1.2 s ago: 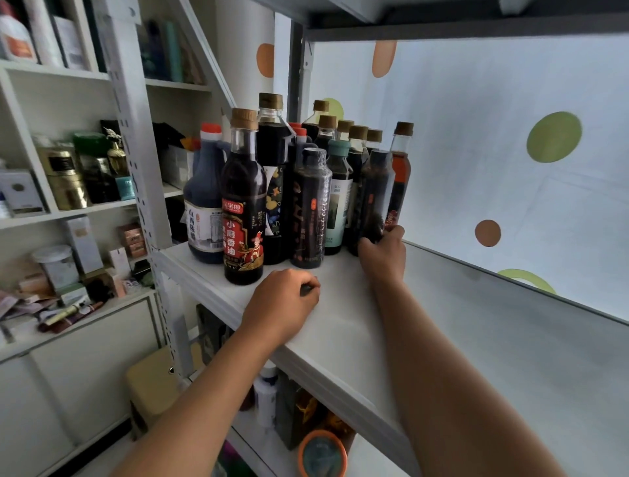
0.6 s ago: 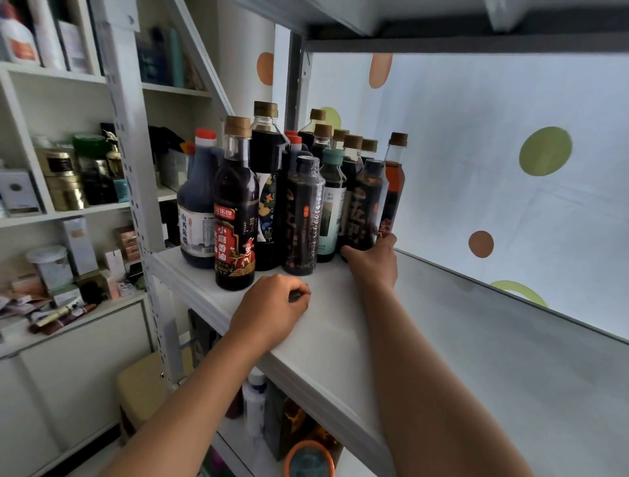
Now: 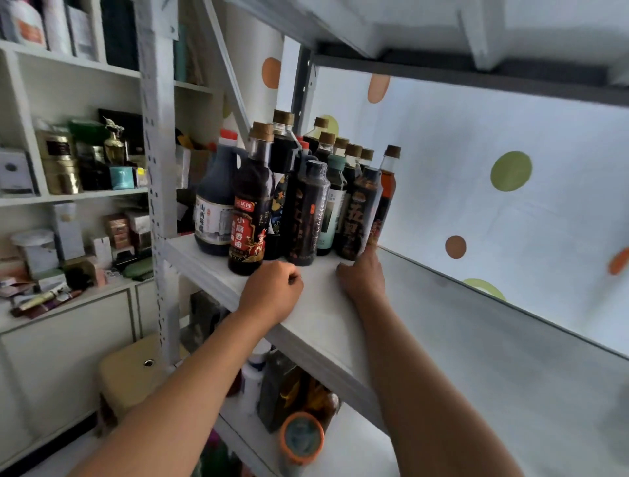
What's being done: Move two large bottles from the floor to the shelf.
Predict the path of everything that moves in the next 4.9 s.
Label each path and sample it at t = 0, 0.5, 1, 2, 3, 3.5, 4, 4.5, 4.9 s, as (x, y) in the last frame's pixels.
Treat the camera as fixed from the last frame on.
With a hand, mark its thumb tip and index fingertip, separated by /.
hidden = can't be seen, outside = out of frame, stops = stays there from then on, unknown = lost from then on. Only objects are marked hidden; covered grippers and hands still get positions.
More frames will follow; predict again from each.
left hand: (300, 274)/(299, 287) (250, 319)/(262, 289) (24, 367)/(23, 340) outside outside outside outside outside outside
right hand: (341, 267)/(369, 241) (301, 311)/(319, 305) (38, 351)/(55, 312) outside outside outside outside outside outside

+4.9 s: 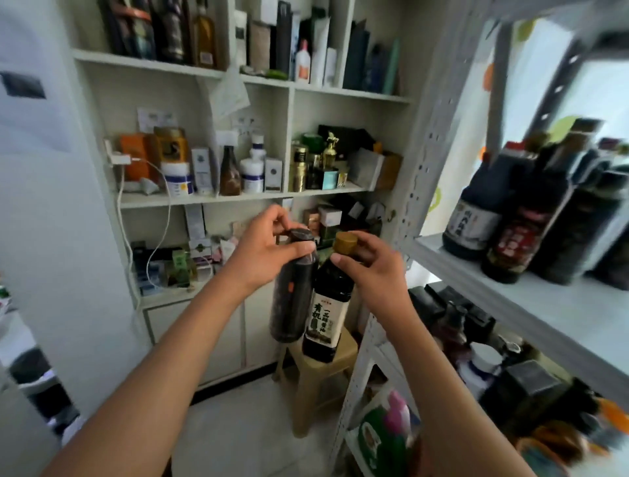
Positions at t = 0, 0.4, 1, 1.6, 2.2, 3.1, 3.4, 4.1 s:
dark bottle with grey cap and orange characters: (293, 287) (430, 237) outside outside outside (622, 247) (626, 244) outside
soy sauce bottle with gold cap and cream label: (328, 301) (489, 255) outside outside outside outside outside outside
left hand: (308, 248)/(289, 231) (476, 147)/(422, 134) outside outside outside outside/(595, 246) outside/(599, 249) outside/(599, 237)
right hand: (334, 258)/(340, 237) (498, 174)/(514, 150) outside outside outside outside outside outside

